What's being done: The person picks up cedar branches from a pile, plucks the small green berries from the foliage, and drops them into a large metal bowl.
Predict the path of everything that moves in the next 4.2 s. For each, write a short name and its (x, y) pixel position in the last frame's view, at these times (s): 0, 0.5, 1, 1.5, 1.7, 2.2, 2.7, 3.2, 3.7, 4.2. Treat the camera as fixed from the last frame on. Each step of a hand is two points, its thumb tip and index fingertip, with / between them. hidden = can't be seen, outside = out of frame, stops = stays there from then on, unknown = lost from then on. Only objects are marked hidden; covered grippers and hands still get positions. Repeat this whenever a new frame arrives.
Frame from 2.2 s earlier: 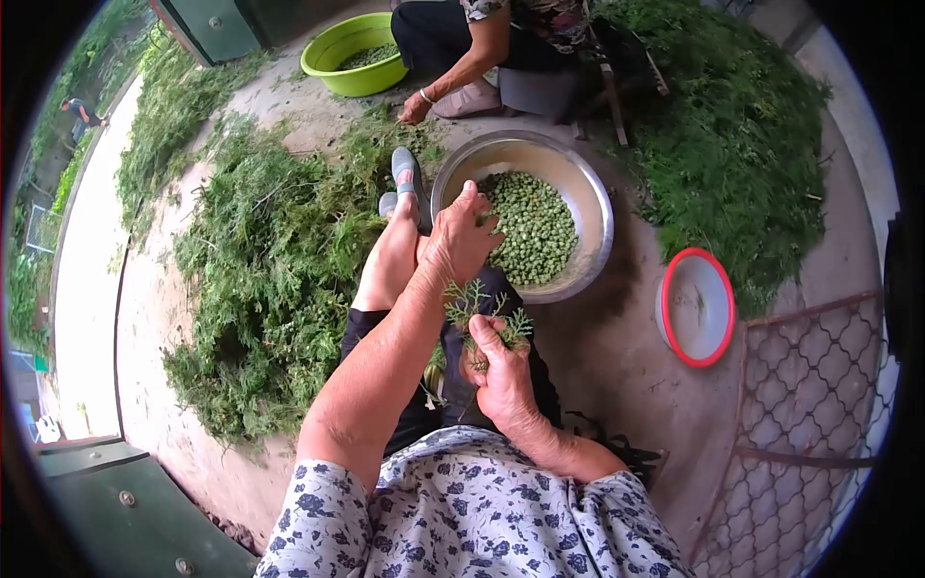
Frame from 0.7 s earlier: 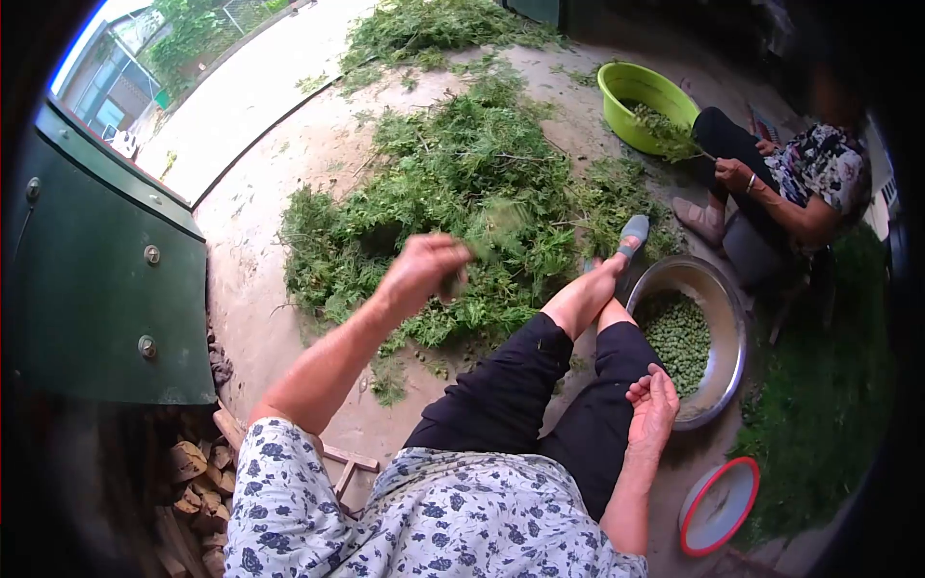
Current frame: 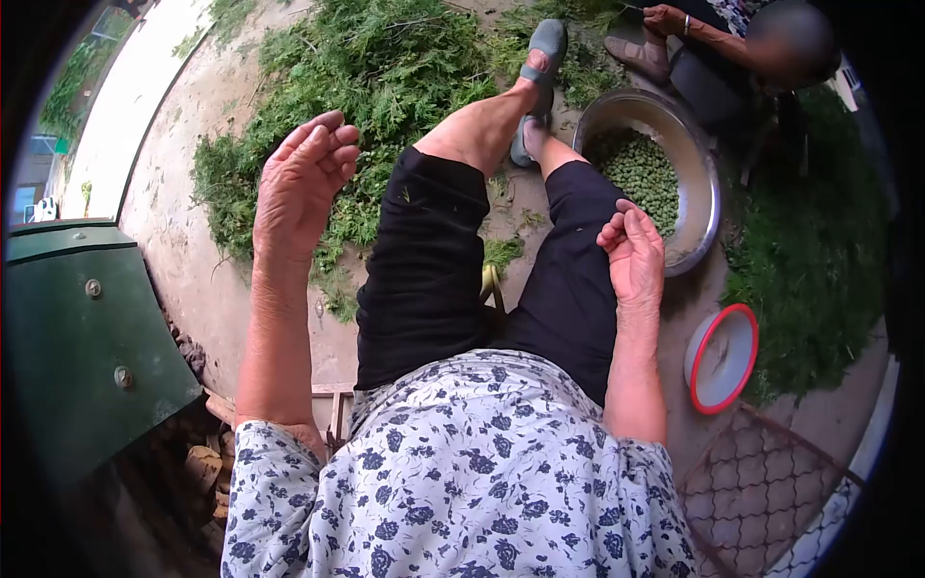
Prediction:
left hand: (317, 129)/(337, 116) (308, 137)/(342, 113) (324, 167)/(343, 155) (314, 176)/(335, 161) (321, 187)/(340, 174) (223, 239)/(236, 225) (350, 353)/(352, 351) (357, 313)/(351, 306) (349, 248)/(336, 243) (312, 233)/(307, 228)

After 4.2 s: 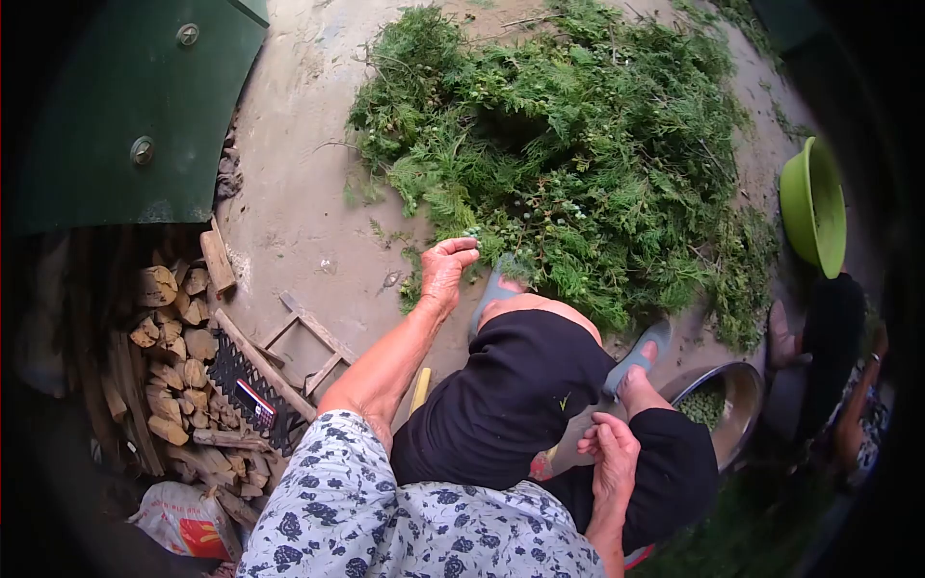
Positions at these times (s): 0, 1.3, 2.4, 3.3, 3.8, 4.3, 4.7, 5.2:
cedar branch with a long bare stem: (484, 241) (808, 349) (831, 330) (829, 334) (824, 332) (819, 324) (819, 326) (820, 336)
left hand: (476, 255)/(473, 241) (792, 343)/(793, 326) (801, 365)/(819, 317) (808, 345)/(808, 327) (809, 324)/(802, 317) (803, 325)/(793, 318) (802, 300)/(797, 304) (805, 296)/(795, 305)
right hand: (606, 424)/(598, 416) (809, 318)/(797, 312) (829, 307)/(820, 305) (830, 314)/(820, 310) (825, 311)/(813, 305) (816, 303)/(811, 298) (821, 303)/(808, 300) (828, 313)/(816, 313)

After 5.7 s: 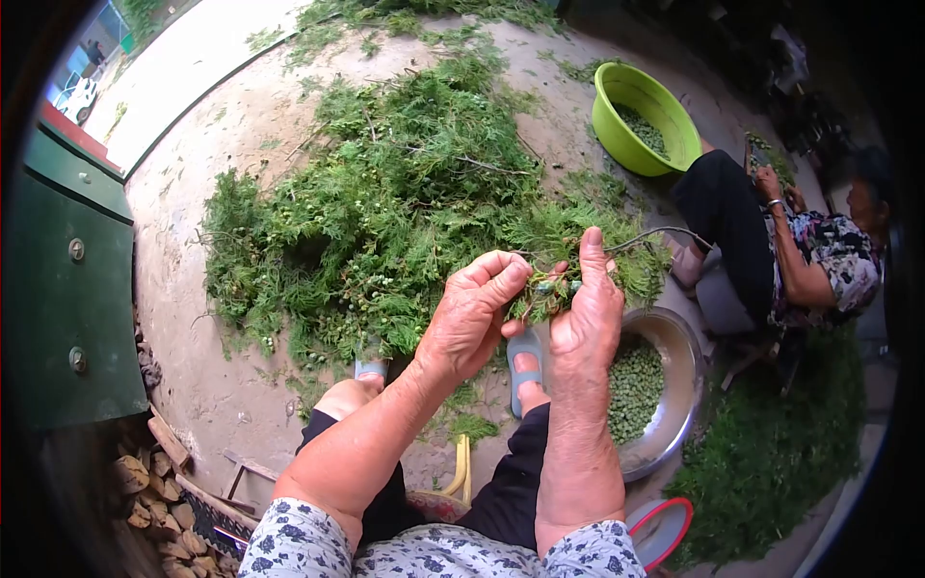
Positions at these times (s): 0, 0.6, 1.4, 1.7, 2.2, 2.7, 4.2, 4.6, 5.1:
cedar branch with a long bare stem: (593, 260) (581, 268) (588, 263) (582, 258) (574, 258) (578, 256) (572, 257) (571, 245) (516, 236)
left hand: (519, 263)/(526, 271) (474, 257)/(495, 273) (526, 278)/(523, 282) (480, 252)/(489, 245) (540, 303)/(537, 280) (502, 252)/(506, 264) (467, 254)/(488, 244) (470, 237)/(480, 245) (492, 246)/(486, 223)
right hand: (598, 228)/(588, 240) (593, 243)/(574, 253) (600, 239)/(581, 248) (593, 236)/(560, 232) (579, 238)/(535, 233) (586, 240)/(542, 230) (569, 234)/(531, 236) (538, 237)/(517, 242) (475, 279)/(476, 269)

